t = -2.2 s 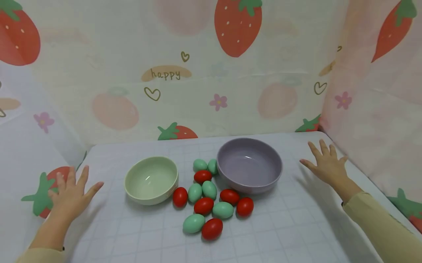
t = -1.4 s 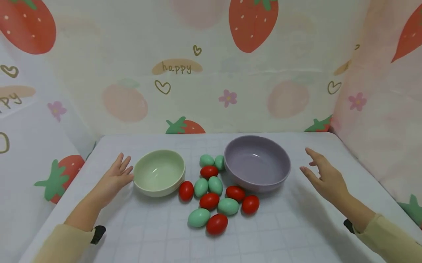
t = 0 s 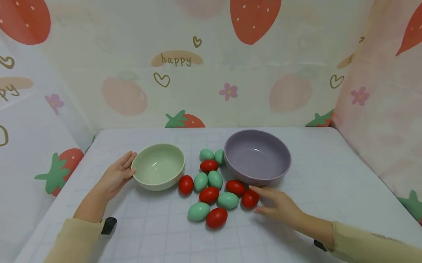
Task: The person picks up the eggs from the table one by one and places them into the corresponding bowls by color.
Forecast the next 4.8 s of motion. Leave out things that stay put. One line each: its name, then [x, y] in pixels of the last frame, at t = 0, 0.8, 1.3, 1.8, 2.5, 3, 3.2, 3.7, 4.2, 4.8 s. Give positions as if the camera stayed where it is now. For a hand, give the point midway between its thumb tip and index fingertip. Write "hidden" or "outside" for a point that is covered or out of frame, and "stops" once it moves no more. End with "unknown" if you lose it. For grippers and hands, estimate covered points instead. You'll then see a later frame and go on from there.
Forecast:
red egg: [250, 199] [248, 200] [249, 199] [245, 193] [232, 176] [219, 170] [214, 169] [207, 165] [199, 162] [189, 160]
right hand: [246, 195] [239, 197] [239, 195] [234, 188] [223, 171] [212, 164] [208, 164] [200, 160] [191, 157] [183, 155]

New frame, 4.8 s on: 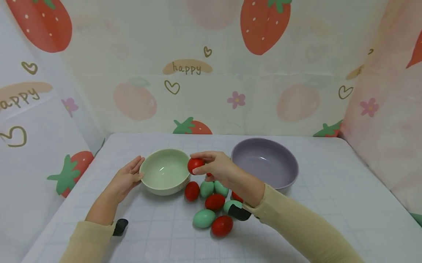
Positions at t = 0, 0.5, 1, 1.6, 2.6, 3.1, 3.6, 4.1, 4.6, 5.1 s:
red egg: [196, 166] [193, 164] [187, 163] [177, 165] [159, 177] [159, 182] [158, 181] [159, 182] [160, 182] [164, 181]
right hand: [190, 161] [187, 159] [181, 158] [172, 161] [158, 175] [158, 180] [158, 180] [159, 178] [161, 178] [164, 174]

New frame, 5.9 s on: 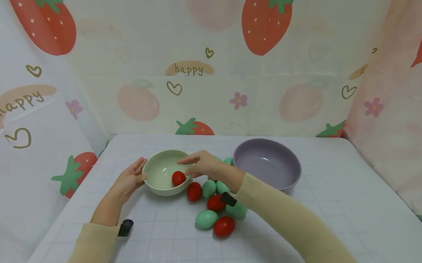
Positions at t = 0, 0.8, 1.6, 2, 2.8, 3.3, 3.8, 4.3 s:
red egg: hidden [243, 196] [243, 196] [243, 196] [244, 197] [242, 196] [240, 188] [232, 180]
right hand: [181, 165] [200, 172] [224, 190] [237, 193] [239, 191] [236, 192] [232, 188] [227, 181]

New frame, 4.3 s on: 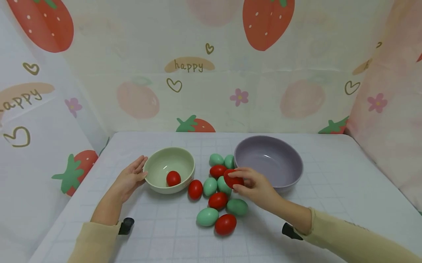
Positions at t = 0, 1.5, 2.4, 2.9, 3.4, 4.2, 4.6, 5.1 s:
red egg: [233, 178] [221, 170] [204, 164] [197, 161] [186, 161] [171, 165] [165, 168] [162, 174]
right hand: [228, 179] [216, 166] [198, 161] [192, 158] [181, 157] [166, 162] [160, 165] [157, 173]

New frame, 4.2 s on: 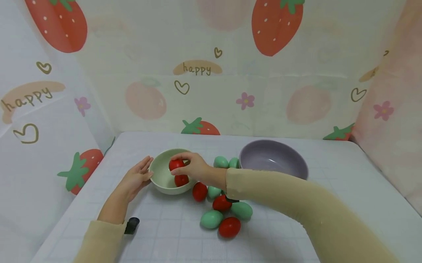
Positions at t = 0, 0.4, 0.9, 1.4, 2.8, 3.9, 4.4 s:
red egg: [177, 167] [170, 169] [167, 176] [168, 179] stops
right hand: [171, 163] [166, 167] [163, 174] [164, 178] [174, 167] [213, 166] [215, 180]

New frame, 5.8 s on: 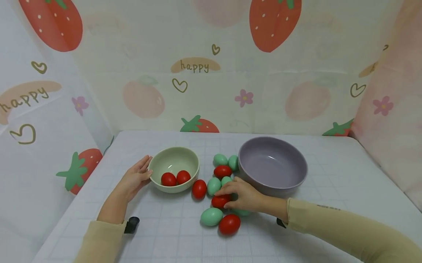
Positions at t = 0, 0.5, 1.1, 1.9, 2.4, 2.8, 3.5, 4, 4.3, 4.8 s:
red egg: [221, 201] [222, 189] [222, 176] [213, 171] [211, 173] [206, 169] [191, 162] [181, 160] [178, 161] [173, 164]
right hand: [217, 196] [217, 184] [217, 171] [208, 167] [205, 168] [199, 167] [185, 159] [175, 157] [171, 158] [168, 163]

